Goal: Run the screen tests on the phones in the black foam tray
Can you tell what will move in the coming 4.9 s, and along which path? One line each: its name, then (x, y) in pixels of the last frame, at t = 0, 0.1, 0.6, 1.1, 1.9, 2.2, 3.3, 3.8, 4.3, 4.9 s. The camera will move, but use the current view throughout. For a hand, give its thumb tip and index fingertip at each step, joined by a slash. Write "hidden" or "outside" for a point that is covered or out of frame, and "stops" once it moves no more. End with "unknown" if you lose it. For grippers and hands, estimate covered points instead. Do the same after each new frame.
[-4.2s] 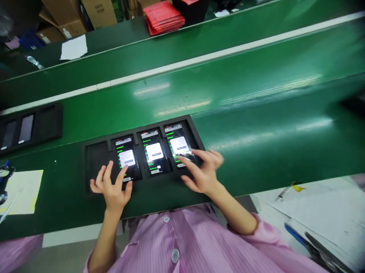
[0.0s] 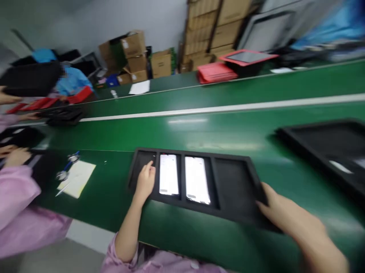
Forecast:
left hand: (152, 167)/(153, 162) (152, 168)/(155, 165) (158, 179)/(156, 171) (165, 181)/(157, 170) (160, 176)/(157, 170) (159, 184)/(156, 171) (159, 162)/(163, 161) (158, 161)/(163, 163) (167, 160)/(165, 165) (176, 158)/(173, 162)
right hand: (262, 200)/(259, 192) (268, 204)/(263, 198) (204, 194)/(199, 189) (222, 192)/(209, 193) (218, 193)/(205, 190) (211, 193)/(201, 194) (208, 171)/(205, 167) (210, 166)/(207, 165) (204, 165)/(206, 169) (206, 162)/(204, 160)

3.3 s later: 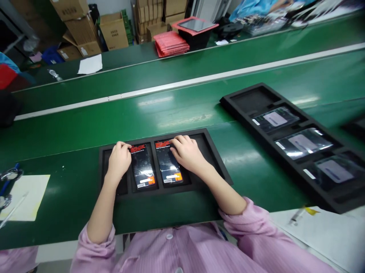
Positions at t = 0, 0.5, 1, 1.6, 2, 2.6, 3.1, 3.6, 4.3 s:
left hand: (126, 151)/(131, 149) (126, 150)/(132, 150) (134, 146)/(133, 151) (140, 142)/(140, 147) (142, 150)/(141, 147) (141, 162)/(139, 149) (140, 162)/(141, 148) (139, 160)/(140, 146) (133, 159)/(138, 149)
right hand: (172, 147)/(170, 144) (174, 141)/(171, 141) (168, 142)/(171, 145) (168, 140)/(168, 138) (167, 143)/(167, 141) (166, 158)/(165, 141) (166, 160)/(165, 141) (166, 160)/(165, 142) (170, 149)/(171, 135)

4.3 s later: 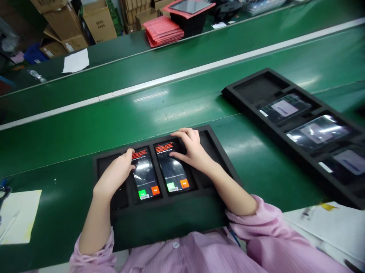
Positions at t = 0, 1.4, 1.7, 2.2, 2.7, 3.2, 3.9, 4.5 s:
left hand: (131, 166)/(135, 154) (140, 169)/(134, 147) (139, 171)/(133, 146) (140, 181)/(136, 143) (138, 193)/(144, 150) (140, 180)/(142, 142) (137, 167)/(140, 138) (133, 177)/(142, 144)
right hand: (171, 152)/(171, 136) (170, 173)/(169, 162) (170, 172)/(167, 165) (170, 184)/(171, 182) (187, 171)/(175, 171) (176, 177)/(172, 181) (174, 167)/(172, 169) (178, 169)/(174, 171)

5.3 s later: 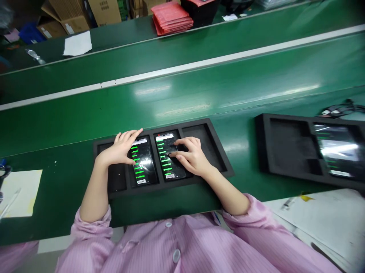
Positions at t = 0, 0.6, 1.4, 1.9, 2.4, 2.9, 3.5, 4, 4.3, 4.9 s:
black foam tray with two phones: (156, 158) (156, 158) (156, 158) (156, 158) (156, 158) (156, 158) (156, 158) (154, 149) (152, 132) (155, 137)
left hand: (134, 161)/(143, 130) (138, 165)/(143, 131) (140, 159)/(143, 129) (144, 135)/(140, 127) (138, 119)/(141, 127) (142, 151)/(135, 132) (138, 165)/(136, 130) (84, 129)/(81, 122) (48, 134)/(47, 128) (64, 133)/(65, 128)
right hand: (176, 154)/(170, 155) (173, 158)/(170, 162) (173, 155)/(169, 157) (172, 148)/(170, 126) (152, 112)/(151, 123) (180, 160)/(173, 156) (174, 160)/(169, 162) (167, 176)/(179, 155) (161, 156)/(172, 136) (152, 167)/(157, 153)

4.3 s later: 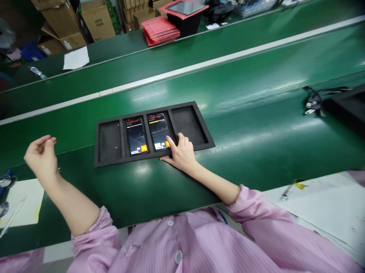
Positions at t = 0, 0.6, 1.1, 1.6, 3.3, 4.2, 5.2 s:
black foam tray with two phones: (149, 133) (152, 138) (152, 138) (150, 150) (145, 134) (149, 151) (150, 152)
left hand: (52, 142)/(51, 136) (67, 140)/(68, 136) (79, 138)/(76, 134) (104, 149)/(90, 139) (68, 145)/(68, 125) unknown
right hand: (160, 156)/(168, 137) (151, 167)/(155, 153) (171, 139)/(179, 127) (166, 162)/(163, 147) unknown

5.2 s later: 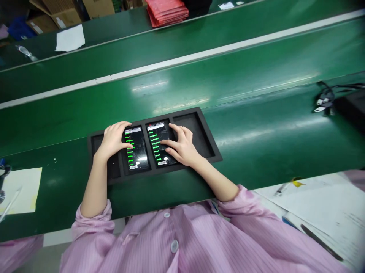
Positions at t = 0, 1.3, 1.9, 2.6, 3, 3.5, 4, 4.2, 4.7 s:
left hand: (132, 147)/(132, 125) (131, 153)/(130, 134) (137, 133)/(140, 128) (142, 142)/(137, 128) (140, 142)/(133, 121) (141, 141)/(134, 121) (128, 157)/(129, 125) (127, 160)/(130, 126) (128, 148)/(128, 121)
right hand: (166, 147)/(161, 143) (166, 153)/(161, 151) (176, 144)/(169, 136) (177, 144)/(168, 138) (177, 144)/(169, 138) (177, 144)/(169, 138) (167, 149)/(162, 147) (167, 153)/(161, 149) (167, 149)/(162, 145)

